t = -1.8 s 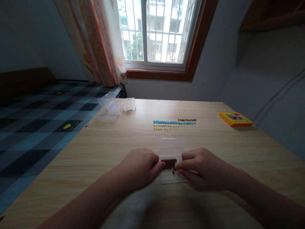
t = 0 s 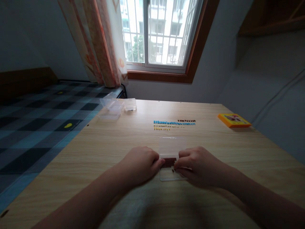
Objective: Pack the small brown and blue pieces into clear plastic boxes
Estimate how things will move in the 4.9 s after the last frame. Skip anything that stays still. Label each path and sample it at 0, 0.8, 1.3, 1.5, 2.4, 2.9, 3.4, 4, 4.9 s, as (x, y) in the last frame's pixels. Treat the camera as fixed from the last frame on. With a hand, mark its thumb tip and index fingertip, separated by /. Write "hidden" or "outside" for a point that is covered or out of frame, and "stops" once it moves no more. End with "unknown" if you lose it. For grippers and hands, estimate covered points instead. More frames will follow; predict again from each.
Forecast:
right hand: (180, 169)/(179, 175) (180, 168)/(179, 172) (183, 167)/(178, 171) (184, 170)/(181, 175) (182, 170)/(183, 176) (186, 170)/(180, 174) (200, 147)/(197, 149) (188, 175)/(178, 176) (184, 175)/(175, 177)

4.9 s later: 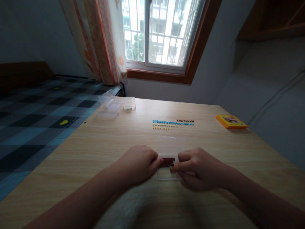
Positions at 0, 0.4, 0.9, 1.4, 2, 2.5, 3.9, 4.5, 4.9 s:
left hand: (161, 160)/(152, 169) (161, 160)/(152, 170) (161, 160)/(152, 169) (161, 161)/(152, 170) (161, 160)/(151, 170) (161, 160)/(152, 169) (161, 154)/(152, 166) (160, 157)/(151, 168) (160, 158)/(152, 168)
right hand: (183, 175)/(173, 176) (185, 177)/(174, 180) (182, 174)/(173, 176) (183, 175)/(173, 176) (184, 171)/(177, 175) (184, 171)/(182, 176) (200, 120)/(199, 119) (206, 122)/(203, 127) (187, 170)/(191, 176)

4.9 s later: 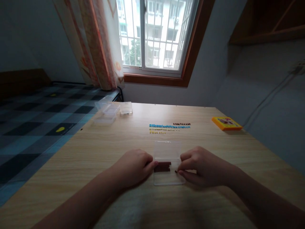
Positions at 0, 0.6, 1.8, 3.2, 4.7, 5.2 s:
small brown bead: (176, 172) (176, 172) (170, 167) stops
right hand: (182, 174)/(187, 181) (181, 174)/(181, 179) (175, 168)/(179, 173) (176, 171)/(178, 177) (199, 126)/(197, 121) (190, 123)/(192, 122)

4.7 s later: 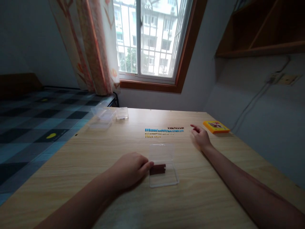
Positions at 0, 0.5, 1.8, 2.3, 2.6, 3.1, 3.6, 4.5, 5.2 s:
small brown bead: (183, 128) (184, 128) (187, 126) (169, 169) (166, 171) stops
right hand: (192, 129)/(190, 125) (184, 127)/(185, 126) (187, 125)/(187, 126) (174, 170)/(172, 173) (172, 173)/(168, 176) (172, 174)/(168, 178) (171, 174)/(169, 177) (171, 174)/(169, 176) (191, 132)/(189, 129)

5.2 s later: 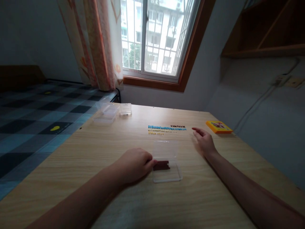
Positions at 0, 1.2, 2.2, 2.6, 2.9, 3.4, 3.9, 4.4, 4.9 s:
small brown bead: (184, 127) (186, 125) (173, 165) (173, 167) (172, 168) (171, 167) (169, 165) stops
right hand: (194, 130)/(192, 128) (187, 123)/(188, 125) (177, 165)/(173, 169) (178, 164)/(174, 167) (178, 169)/(173, 174) (178, 168)/(172, 173) (174, 167)/(172, 174) stops

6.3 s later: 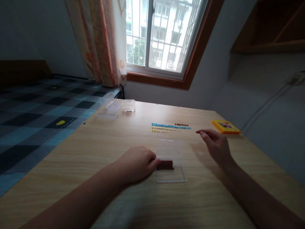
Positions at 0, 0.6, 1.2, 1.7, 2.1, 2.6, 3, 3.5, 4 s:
small brown bead: (188, 125) (188, 125) (188, 124) (197, 129) (179, 167) (178, 167) (176, 167) (174, 166) (173, 165)
right hand: (201, 134)/(196, 134) (192, 123)/(192, 122) (189, 122)/(189, 121) (196, 129)/(194, 130) (183, 166)/(180, 169) (182, 167)/(176, 170) (184, 170)/(176, 173) (182, 168)/(175, 172) (181, 168)/(175, 171)

